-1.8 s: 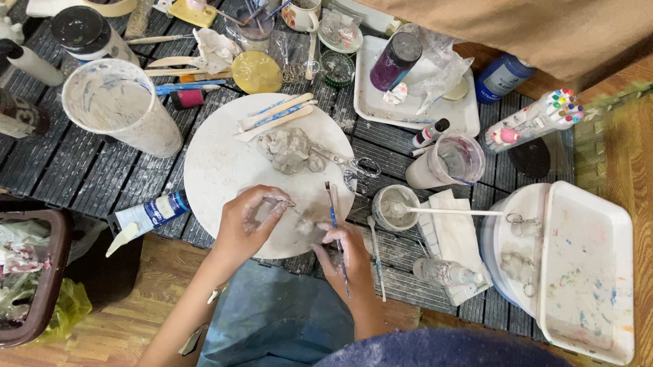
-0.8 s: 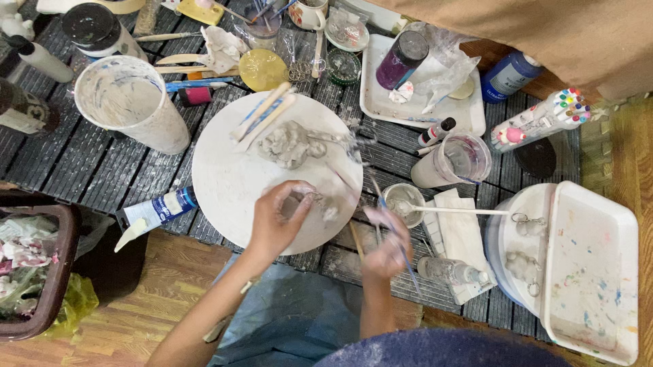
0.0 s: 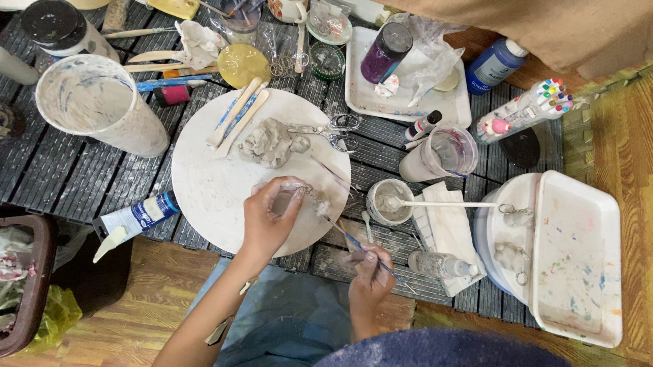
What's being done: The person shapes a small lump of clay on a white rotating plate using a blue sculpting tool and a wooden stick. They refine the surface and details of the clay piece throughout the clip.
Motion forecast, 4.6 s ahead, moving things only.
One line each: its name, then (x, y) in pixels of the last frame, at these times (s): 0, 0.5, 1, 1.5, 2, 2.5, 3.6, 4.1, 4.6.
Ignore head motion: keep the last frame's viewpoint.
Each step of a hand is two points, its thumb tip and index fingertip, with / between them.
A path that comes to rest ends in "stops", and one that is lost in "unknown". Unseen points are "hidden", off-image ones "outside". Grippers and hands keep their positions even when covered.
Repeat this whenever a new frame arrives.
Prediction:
blue-handled brush: (365, 253) (397, 246) (373, 179) (370, 168) (376, 165) (380, 178) (380, 224) (384, 212) (405, 214)
right hand: (371, 255)/(366, 247) (401, 245)/(391, 239) (378, 169)/(364, 179) (370, 158)/(359, 172) (378, 154)/(368, 163) (375, 172)/(366, 179) (379, 219)/(370, 218) (391, 207)/(377, 209) (410, 212)/(397, 208)

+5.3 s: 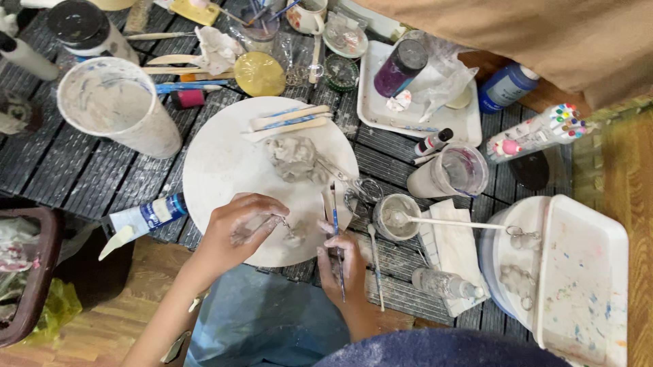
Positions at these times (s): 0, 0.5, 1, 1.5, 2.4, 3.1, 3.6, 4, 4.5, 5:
blue-handled brush: (338, 243) (309, 254) (315, 258) (321, 285) (322, 292) (327, 293) (332, 291) (343, 274) (332, 237) (334, 230)
small clay figure with keychain: (293, 238) (284, 232) (278, 233) (282, 236) (287, 236) (287, 240) (284, 240) (290, 234) (296, 235) (282, 234)
left hand: (274, 223)/(279, 214) (281, 228)/(289, 214) (270, 216)/(276, 205) (275, 211)/(281, 202) (282, 212)/(288, 201) (283, 210)/(287, 201) (281, 212)/(285, 202) (292, 225)/(296, 216) (297, 239)/(304, 215) (282, 255)/(283, 217)
right hand: (318, 246)/(330, 242) (291, 257)/(302, 255) (307, 261)/(307, 257) (314, 277)/(311, 271) (317, 287)/(318, 280) (328, 294)/(327, 289) (339, 293)/(334, 289) (339, 278)/(330, 268) (303, 239)/(321, 231) (310, 233)/(324, 225)

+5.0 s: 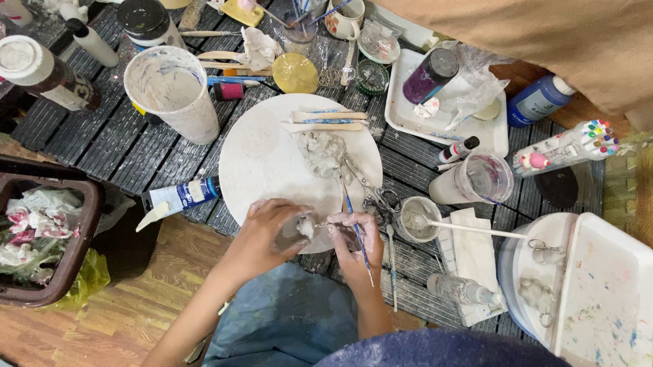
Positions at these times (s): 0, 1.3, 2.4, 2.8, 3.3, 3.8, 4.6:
blue-handled brush: (356, 228) (346, 244) (337, 241) (333, 252) (334, 252) (339, 253) (324, 262)
right hand: (332, 229)/(347, 222) (326, 238)/(336, 238) (321, 243)/(330, 238) (320, 252)/(328, 249) (321, 253)/(327, 250) (322, 256)/(330, 250) (307, 266)/(318, 255)

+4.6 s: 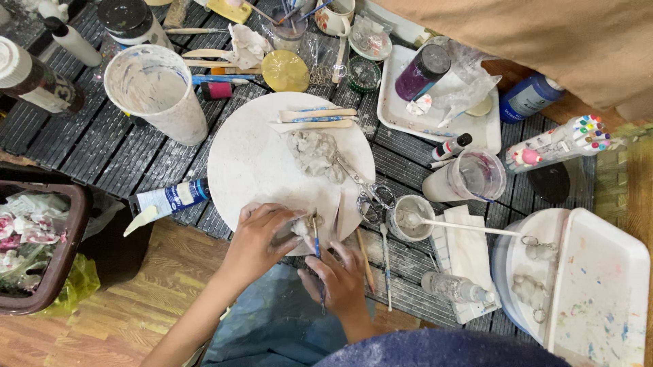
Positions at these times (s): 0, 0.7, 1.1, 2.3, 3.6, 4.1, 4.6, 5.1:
blue-handled brush: (318, 263) (352, 261) (353, 267) (340, 281) (327, 273) (349, 262) (342, 270) (367, 255)
small clay figure with keychain: (300, 227) (298, 222) (300, 229) (306, 230) (310, 231) (311, 231) stops
left hand: (298, 243)/(301, 212) (303, 238)/(294, 209) (294, 236)/(305, 220) (296, 239)/(309, 228) (309, 239)/(314, 235) (310, 242)/(312, 234) (313, 243)/(313, 235) (315, 249)/(316, 236)
right hand: (301, 267)/(311, 257) (332, 264)/(342, 259) (333, 270)/(343, 264) (317, 283)/(328, 269) (306, 281)/(320, 268) (326, 271)/(338, 259) (321, 275)/(334, 267) (360, 269)/(355, 260)

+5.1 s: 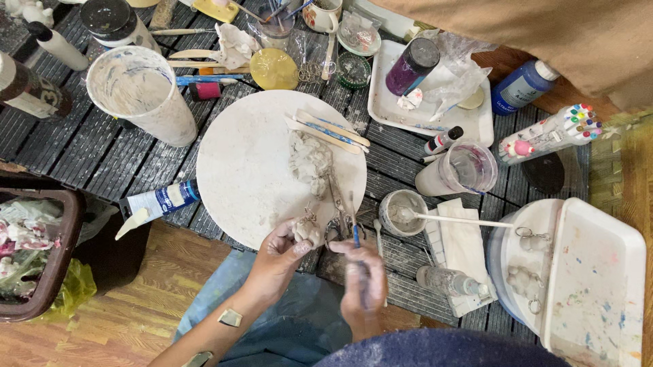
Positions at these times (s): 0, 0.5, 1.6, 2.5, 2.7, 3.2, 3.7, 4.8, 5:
blue-handled brush: (358, 250) (366, 285) (381, 264) (339, 265) (365, 235) (335, 162) (328, 160) (332, 226) (352, 222)
small clay figure with keychain: (306, 230) (310, 236) (309, 237) (310, 240) (311, 240) (291, 235) (289, 240) (299, 251) (295, 248)
left hand: (307, 245)/(308, 232) (312, 253)/(311, 219) (310, 252)/(310, 221) (313, 257)/(309, 224) (313, 256)/(309, 223) (291, 254)/(274, 206) (289, 255)/(277, 208) (289, 268)/(288, 215) (289, 267)/(286, 214)
right hand: (351, 264)/(347, 255) (377, 294)/(368, 282) (387, 273)/(379, 262) (318, 258)/(329, 268) (338, 229)/(349, 239) (309, 172)/(322, 165) (309, 165)/(317, 152) (314, 250)/(325, 233) (325, 237)/(343, 229)

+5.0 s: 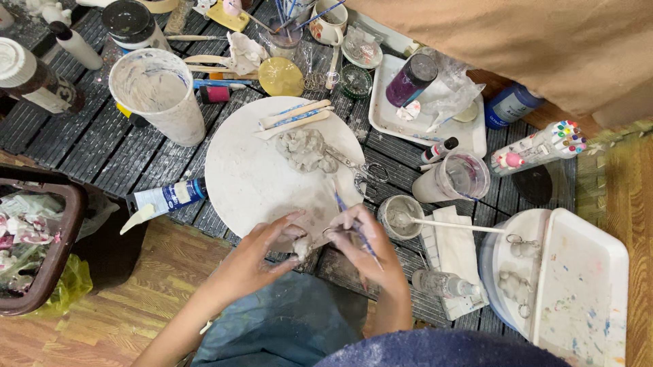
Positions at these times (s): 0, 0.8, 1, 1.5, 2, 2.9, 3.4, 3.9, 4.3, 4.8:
blue-handled brush: (355, 224) (346, 219) (344, 214) (338, 212) (369, 252) (392, 249) (360, 215) (361, 189) stops
small clay figure with keychain: (302, 247) (301, 240) (299, 240) (301, 231) (307, 232) (305, 231) (307, 233) stops
small clear spray bottle: (445, 284) (445, 284) (445, 284) (445, 284) (445, 284) (445, 284) (445, 284) (445, 284) (448, 315) (332, 251)
left hand: (296, 264)/(295, 213) (302, 258)/(301, 224) (303, 255)/(300, 226) (300, 238)/(303, 216) (299, 227)/(303, 221) (292, 225)/(297, 222) (288, 225)/(293, 215) (280, 230)/(284, 223) (287, 222)/(294, 215) (289, 223)/(296, 215)
right hand: (331, 237)/(348, 229) (324, 231)/(339, 228) (321, 226)/(337, 222) (317, 221)/(331, 217) (383, 251)/(375, 248) (398, 256)/(400, 251) (352, 212)/(353, 202) (436, 295)/(477, 310) (433, 292)/(469, 294) (323, 258)/(314, 227)

